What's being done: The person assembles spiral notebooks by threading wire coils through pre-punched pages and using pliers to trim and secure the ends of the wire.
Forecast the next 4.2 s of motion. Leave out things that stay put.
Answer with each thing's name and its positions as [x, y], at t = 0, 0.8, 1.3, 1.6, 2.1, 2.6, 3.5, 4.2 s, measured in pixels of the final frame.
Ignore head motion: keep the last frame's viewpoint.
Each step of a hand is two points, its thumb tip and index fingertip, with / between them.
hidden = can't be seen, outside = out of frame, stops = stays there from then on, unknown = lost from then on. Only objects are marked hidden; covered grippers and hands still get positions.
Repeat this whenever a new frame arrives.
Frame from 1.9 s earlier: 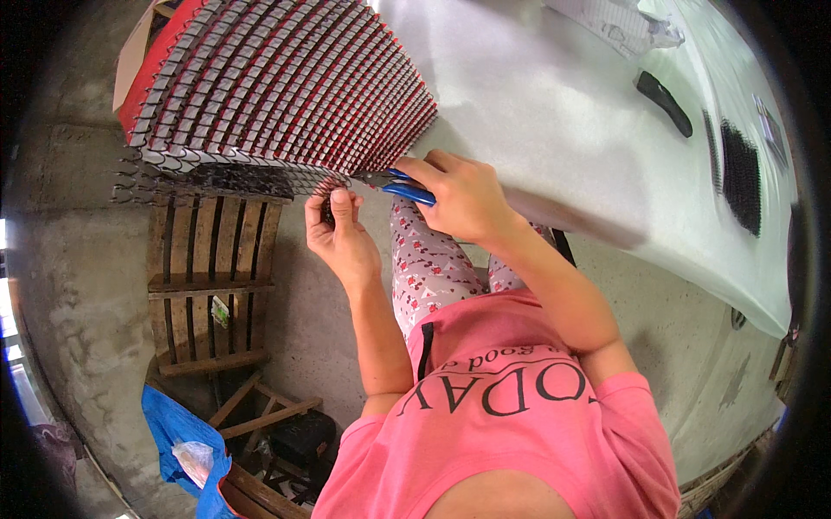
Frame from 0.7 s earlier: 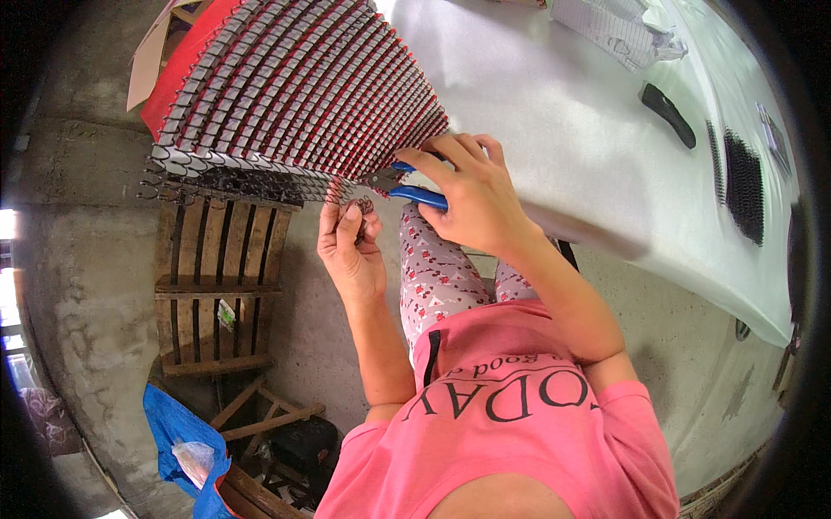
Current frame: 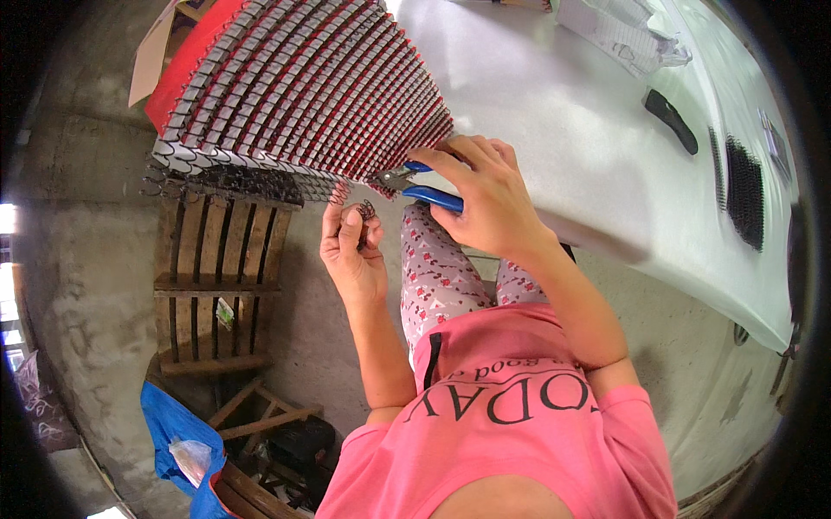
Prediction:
blue-handled cutting pliers: [413, 184] [400, 188] [393, 182] [395, 186] [545, 179] [621, 207] [632, 199] [402, 187]
bunch of black wire offcuts: [358, 218] [339, 217] [336, 217] [338, 213] [470, 233] hidden hidden hidden
left hand: [348, 212]/[345, 192] [343, 198]/[342, 197] [341, 202]/[338, 190] [343, 204]/[334, 184] [470, 233]/[470, 211] outside outside [327, 190]/[325, 186]
right hand: [435, 203]/[419, 160] [429, 205]/[411, 168] [423, 198]/[397, 152] [418, 205]/[398, 165] [554, 196]/[553, 157] [620, 223]/[636, 194] [622, 208]/[642, 182] [419, 202]/[398, 152]

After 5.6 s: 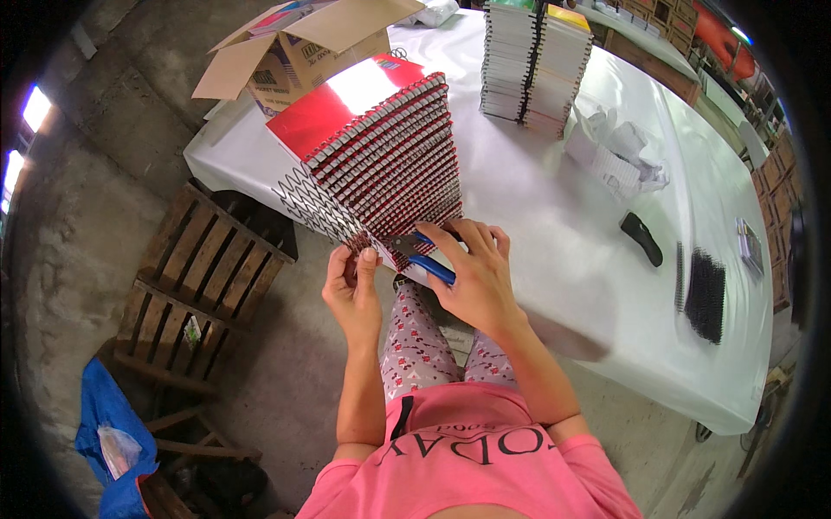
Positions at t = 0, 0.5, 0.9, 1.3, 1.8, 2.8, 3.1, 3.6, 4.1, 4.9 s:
blue-handled cutting pliers: [419, 254] [411, 257] [419, 252] [410, 251] [421, 256] [409, 252] [412, 244] [405, 248] stops
bunch of black wire offcuts: [353, 263] [354, 269] [371, 282] [342, 264] [341, 265] [341, 268] [349, 269] [336, 255] [334, 258] [339, 265]
left hand: [367, 250]/[366, 245] [366, 255]/[364, 246] [340, 271]/[357, 257] [360, 242]/[355, 239] [352, 244]/[351, 243] [317, 262]/[331, 255] [319, 253]/[334, 240] [346, 238]/[342, 239] [346, 241]/[342, 234] [353, 243]/[345, 243]
right hand: [434, 269]/[426, 228] [427, 272]/[417, 238] [434, 268]/[429, 227] [428, 267]/[417, 224] [429, 268]/[422, 225] [425, 265]/[415, 227] [425, 261]/[420, 215] [424, 264]/[415, 225] [425, 258]/[410, 210] [416, 261]/[410, 222]

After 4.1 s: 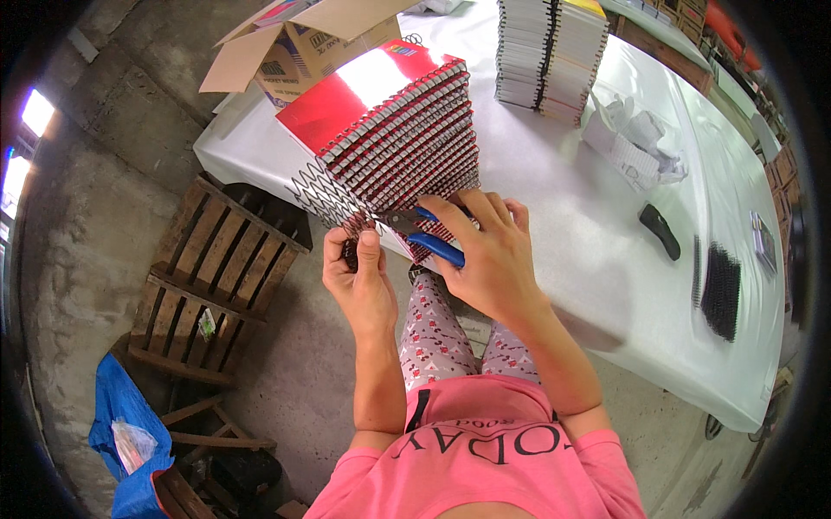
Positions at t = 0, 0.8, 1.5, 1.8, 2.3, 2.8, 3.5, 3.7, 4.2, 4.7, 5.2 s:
blue-handled cutting pliers: [421, 231] [420, 237] [423, 224] [414, 228] [426, 225] [421, 226] [493, 225] [603, 269] [636, 302] [534, 258] [423, 220]
bunch of black wire offcuts: [352, 250] [356, 257] [343, 254] [338, 245] [339, 248] [342, 247] [412, 289] [518, 273] hidden hidden hidden
left hand: [364, 233]/[359, 226] [371, 235]/[362, 234] [318, 230]/[331, 211] [350, 220]/[353, 211] [353, 223]/[355, 214] [356, 223]/[358, 216] [397, 269]/[408, 252] [519, 254]/[527, 244] [675, 110]/[656, 103] [335, 272]/[280, 234] [348, 212]/[342, 197]
right hand: [445, 249]/[429, 201] [435, 252]/[430, 212] [440, 242]/[431, 191] [437, 250]/[422, 200] [446, 240]/[435, 189] [447, 245]/[433, 192] [491, 242]/[496, 195] [596, 280]/[609, 254] [629, 311]/[647, 292] [531, 273]/[542, 228] [437, 240]/[431, 185]

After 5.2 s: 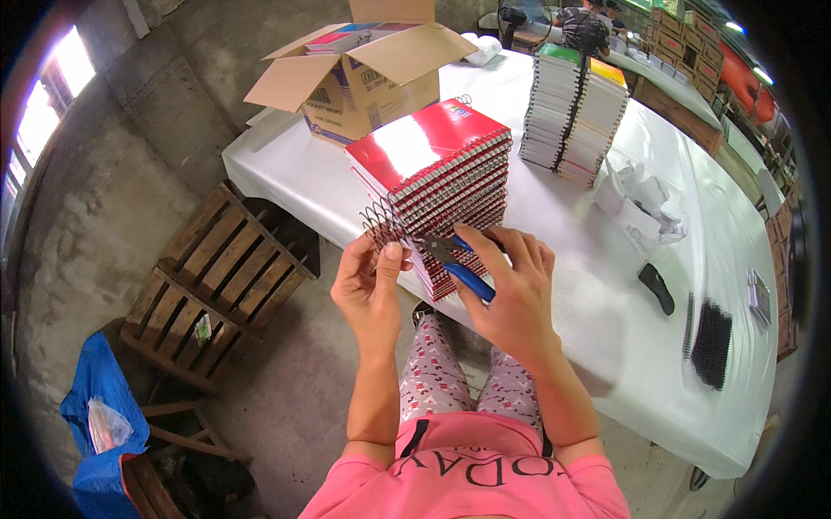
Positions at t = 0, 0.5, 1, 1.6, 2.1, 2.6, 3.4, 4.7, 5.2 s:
blue-handled cutting pliers: [453, 261] [449, 266] [454, 256] [452, 260] [458, 245] [446, 249] [455, 243] [496, 232] [455, 241]
bunch of black wire offcuts: hidden hidden [372, 261] [403, 273] [367, 272] [369, 245] [370, 248] [368, 277] [343, 258]
left hand: [390, 245]/[385, 230] [386, 244]/[381, 231] [392, 249]/[379, 234] [403, 276]/[390, 269] [330, 263]/[360, 248] [384, 227]/[370, 219] [384, 233]/[374, 225] [356, 253]/[365, 245] [365, 241]/[357, 202]
right hand: [462, 280]/[465, 231] [456, 286]/[453, 238] [466, 278]/[465, 227] [463, 283]/[459, 236] [468, 270]/[470, 215] [462, 272]/[458, 217] [467, 269]/[465, 211] [496, 258]/[501, 203] [470, 269]/[469, 210]

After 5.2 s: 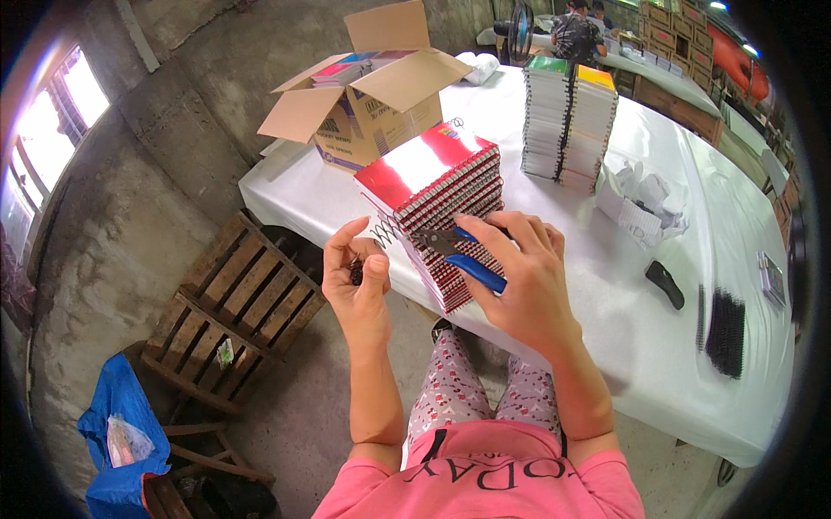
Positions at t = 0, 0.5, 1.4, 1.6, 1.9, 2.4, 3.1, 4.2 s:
blue-handled cutting pliers: [457, 252] [451, 249] [455, 243] [454, 243] [458, 252] [477, 231] [470, 199] [652, 358]
bunch of black wire offcuts: [357, 271] [365, 266] [372, 267] [373, 266] [373, 264] [360, 262] [332, 307] hidden
left hand: [376, 255]/[368, 222] [394, 235]/[386, 238] [405, 237]/[389, 215] [405, 238]/[393, 217] [402, 238]/[393, 219] [372, 238]/[366, 219] [323, 305]/[327, 279] [567, 389]/[581, 382]
right hand: [473, 277]/[467, 222] [465, 276]/[458, 222] [468, 262]/[464, 211] [466, 264]/[460, 215] [468, 270]/[463, 227] [474, 258]/[477, 204] [494, 234]/[479, 174] [643, 366]/[662, 346]

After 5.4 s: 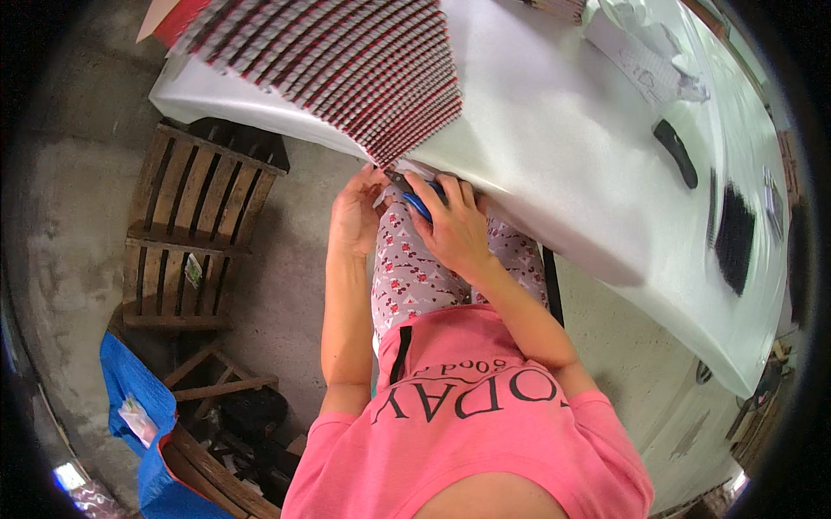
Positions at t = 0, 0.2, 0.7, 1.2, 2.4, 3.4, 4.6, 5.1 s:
blue-handled cutting pliers: [413, 195] [409, 195] [409, 192] [403, 186] [404, 186] [409, 185] [404, 174] [407, 192]
right hand: [413, 213]/[411, 177] [408, 215]/[407, 179] [415, 215]/[413, 174] [409, 207]/[405, 172] [407, 205]/[402, 169] [416, 205]/[410, 167] [419, 193]/[404, 163] [400, 210]/[401, 179]

